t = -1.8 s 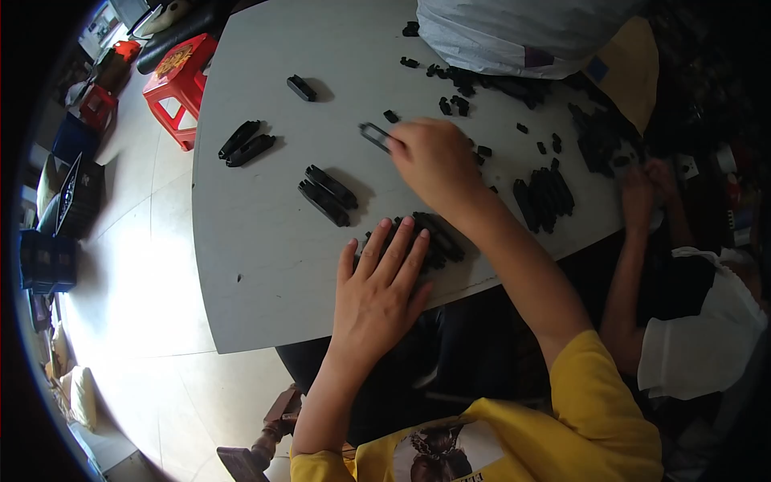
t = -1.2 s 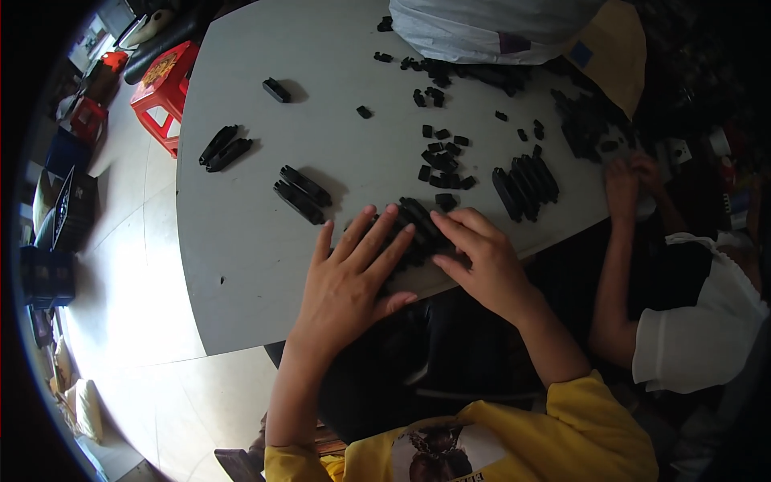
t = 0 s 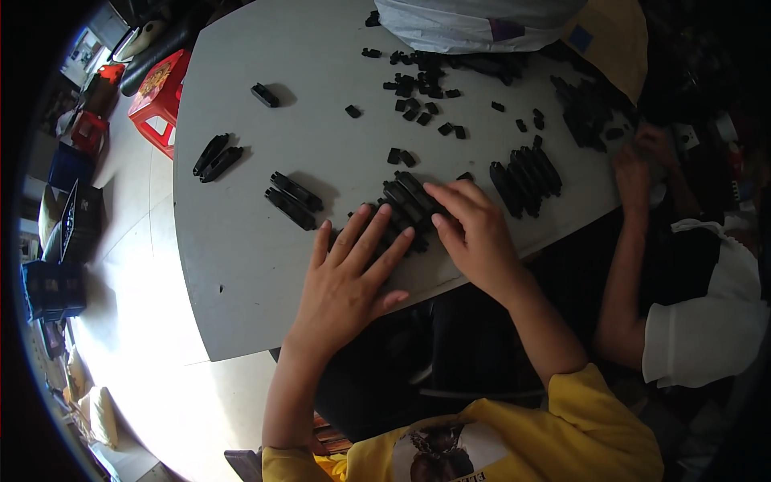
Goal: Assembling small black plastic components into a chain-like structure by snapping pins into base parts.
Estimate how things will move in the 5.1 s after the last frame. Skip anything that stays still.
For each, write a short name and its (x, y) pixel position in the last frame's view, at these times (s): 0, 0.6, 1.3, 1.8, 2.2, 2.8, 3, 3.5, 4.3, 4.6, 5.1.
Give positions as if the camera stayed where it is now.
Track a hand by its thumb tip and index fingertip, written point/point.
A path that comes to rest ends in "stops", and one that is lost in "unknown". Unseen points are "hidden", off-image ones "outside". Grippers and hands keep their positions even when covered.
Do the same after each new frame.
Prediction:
long black plastic housing: (419, 194) (421, 195) (421, 195) (421, 195) (424, 192) (429, 235) (408, 287) stops
long black plastic housing: (407, 205) (407, 205) hidden hidden (415, 204) (412, 227) (408, 255) stops
long black plastic housing: (401, 224) (401, 224) hidden hidden (405, 220) (398, 223) (396, 232) (390, 254) stops
long black plastic housing: hidden hidden hidden hidden (342, 251) (353, 174) (376, 185) stops
handful of small black plastic clips: hidden hidden hidden hidden hidden hidden hidden hidden hidden (573, 68) (585, 51)
left hand: (398, 286)/(408, 227) (398, 286)/(401, 227) (421, 265)/(429, 211) (421, 281)/(421, 214) (370, 296)/(353, 252) (415, 253)/(377, 165) (422, 265)/(402, 167) (410, 270)/(380, 194) (412, 286)/(379, 206) (412, 286)/(381, 207) (413, 277)/(390, 206)
right hand: (437, 214)/(426, 184) (488, 210)/(490, 175) (450, 194)/(448, 166) (482, 196)/(480, 174) (455, 214)/(442, 182) (422, 314)/(413, 284) (431, 318)/(426, 293) (543, 47)/(539, 42) (548, 59)/(568, 49) (553, 61)/(567, 53) (568, 51)/(578, 44)

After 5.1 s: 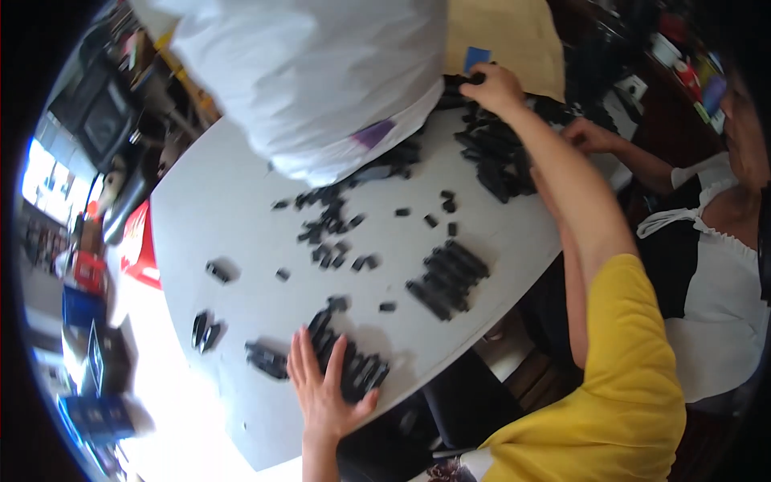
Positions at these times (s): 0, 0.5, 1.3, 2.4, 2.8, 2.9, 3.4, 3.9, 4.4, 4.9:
handful of small black plastic clips: (475, 82) (318, 285) stops
small black plastic clip: hidden hidden hidden (394, 349) (387, 395) (385, 399) (383, 400) (387, 398) (379, 399) hidden
left hand: (378, 389)/(338, 341) (365, 403)/(341, 355) (380, 402)/(350, 344) (416, 438)/(431, 414) (414, 439)/(426, 410) (413, 442)/(430, 413) (409, 442)/(431, 415) (411, 441)/(431, 413) (405, 441)/(425, 412) (401, 430)/(413, 412)
right hand: (460, 90)/(469, 74) (319, 298)/(314, 277) (356, 272)/(338, 257) (401, 352)/(393, 346) (394, 395)/(387, 391) (394, 402)/(385, 399) (395, 405)/(382, 401) (394, 398)/(391, 389) (386, 397)/(387, 393) (368, 426)/(370, 420)

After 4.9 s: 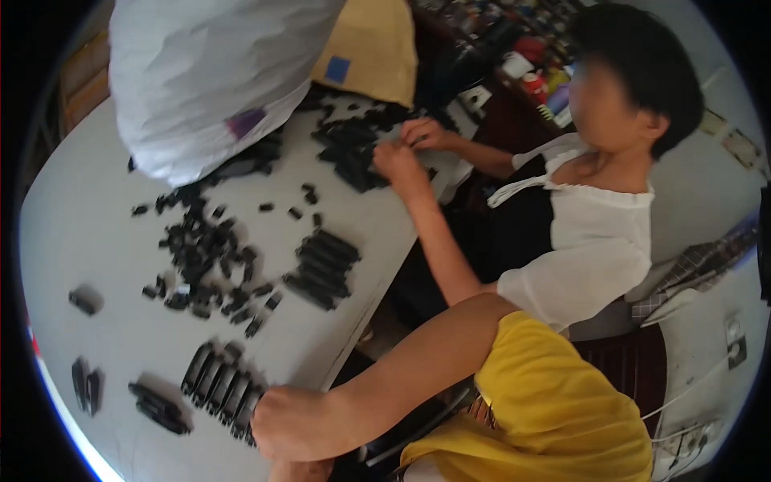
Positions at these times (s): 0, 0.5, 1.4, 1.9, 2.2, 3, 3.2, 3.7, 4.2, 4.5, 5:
long black plastic housing: (281, 418) (281, 418) (271, 423) hidden hidden (251, 429) stops
small black plastic clip: (254, 327) (254, 327) (268, 398) (263, 408) (258, 408) hidden hidden hidden hidden hidden hidden
small black plastic clip: hidden (231, 318) (231, 318) (231, 318) (231, 318) (251, 303) (260, 316) (247, 391) (245, 395) hidden hidden
left hand: (318, 444)/(322, 421) (324, 445)/(328, 413) (338, 445)/(330, 412) (339, 442)/(328, 410) (337, 440)/(326, 414) (329, 447)/(323, 420) (331, 447)/(326, 418) (339, 435)/(329, 409) (338, 437)/(329, 406) (333, 438)/(326, 407) (322, 438)/(319, 408)
right hand: (293, 442)/(292, 435) (273, 361)/(267, 355) (291, 392)/(276, 395) (280, 396)/(274, 389) (276, 397)/(273, 394) (264, 300)/(256, 298) (270, 318)/(254, 312) (264, 387)/(255, 388) (265, 385)/(253, 385) (251, 386)/(247, 378) (246, 388)/(249, 376)

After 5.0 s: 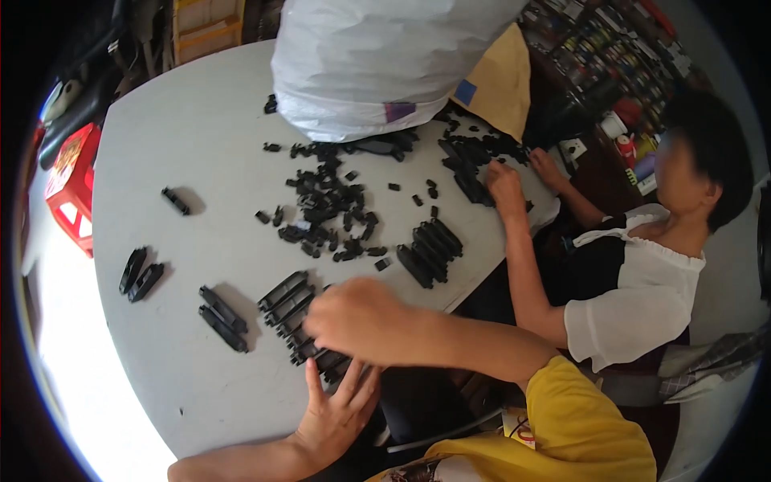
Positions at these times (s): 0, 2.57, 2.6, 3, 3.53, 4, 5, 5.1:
small black plastic clip: hidden hidden hidden (360, 237) (367, 279) (315, 314) hidden hidden
left hand: (364, 409)/(372, 380) (376, 398)/(382, 371) (376, 399)/(382, 372) (372, 400)/(381, 372) (373, 399)/(380, 372) (376, 402)/(380, 372) (352, 400)/(367, 374) (348, 398)/(363, 375)
right hand: (322, 337)/(330, 327) (320, 259)/(293, 258) (328, 242)/(302, 240) (375, 231)/(357, 225) (386, 278)/(370, 274) (322, 311)/(315, 304) (289, 324)/(290, 319) (295, 323)/(296, 318)

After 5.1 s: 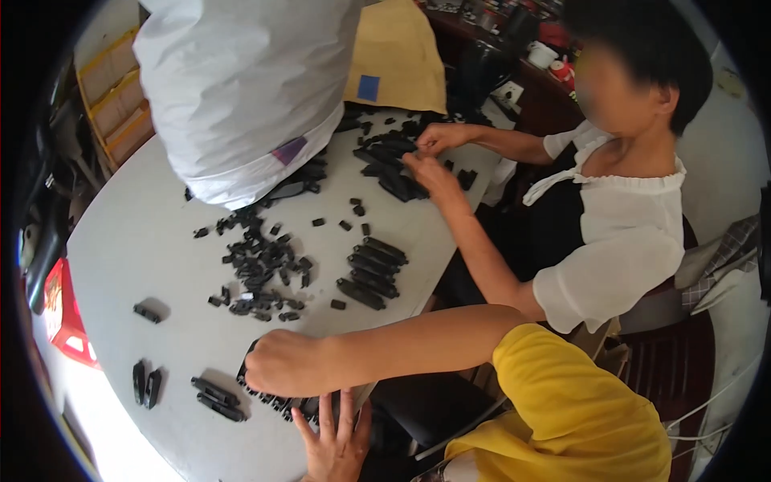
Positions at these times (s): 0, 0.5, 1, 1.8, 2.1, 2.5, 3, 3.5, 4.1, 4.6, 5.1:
small black plastic clip: (289, 316) (289, 316) (287, 320) (254, 363) (255, 369) (252, 371) hidden hidden hidden hidden hidden
small black plastic clip: hidden hidden hidden hidden hidden hidden hidden hidden (308, 267) (262, 339) (255, 352)
left hand: (358, 427)/(361, 403) (362, 429)/(369, 406) (353, 423)/(360, 396) (371, 421)/(367, 396) (376, 418)/(373, 394) (379, 421)/(373, 394) (381, 422)/(374, 397) (375, 424)/(372, 398) unknown
right hand: (280, 381)/(279, 376) (309, 297)/(299, 297) (310, 327)/(307, 318) (279, 348)/(271, 346) (281, 354)/(271, 355) (267, 352)/(263, 344) (266, 360)/(265, 351) (272, 340)/(271, 334) (313, 266)/(315, 258) (269, 332)/(262, 332) (264, 347)/(255, 347)

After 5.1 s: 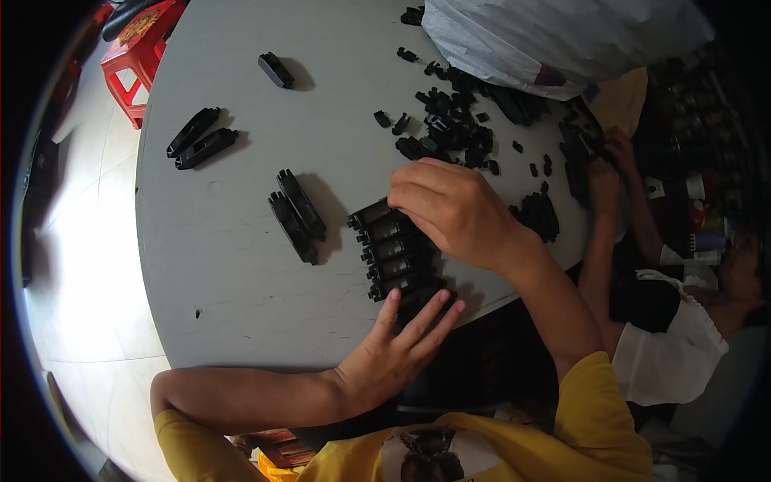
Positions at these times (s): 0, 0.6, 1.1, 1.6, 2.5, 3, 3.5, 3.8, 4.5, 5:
long black plastic housing: (377, 211) (378, 212) (367, 194) (365, 196) (411, 254) (446, 262) stops
small black plastic cap: (496, 224) (496, 224) (496, 224) (496, 224) (496, 224) (496, 224) (496, 224) (496, 224) (496, 224) (471, 239)
left hand: (419, 359)/(437, 328) (414, 358)/(430, 333) (418, 358)/(435, 330) (412, 354)/(434, 328) (382, 329)/(382, 268) (399, 379)/(418, 309) (426, 379)/(454, 318) (427, 377)/(453, 319) (419, 370)/(447, 321) (420, 368)/(447, 321)
right hand: (402, 207)/(400, 199) (396, 210)/(395, 201) (373, 189)/(387, 184) (368, 183)/(376, 186) (413, 237)/(422, 236) (448, 240)/(448, 231) (449, 236)/(443, 224) (448, 240)/(442, 230) (514, 226)/(507, 213) (470, 243)/(470, 233)

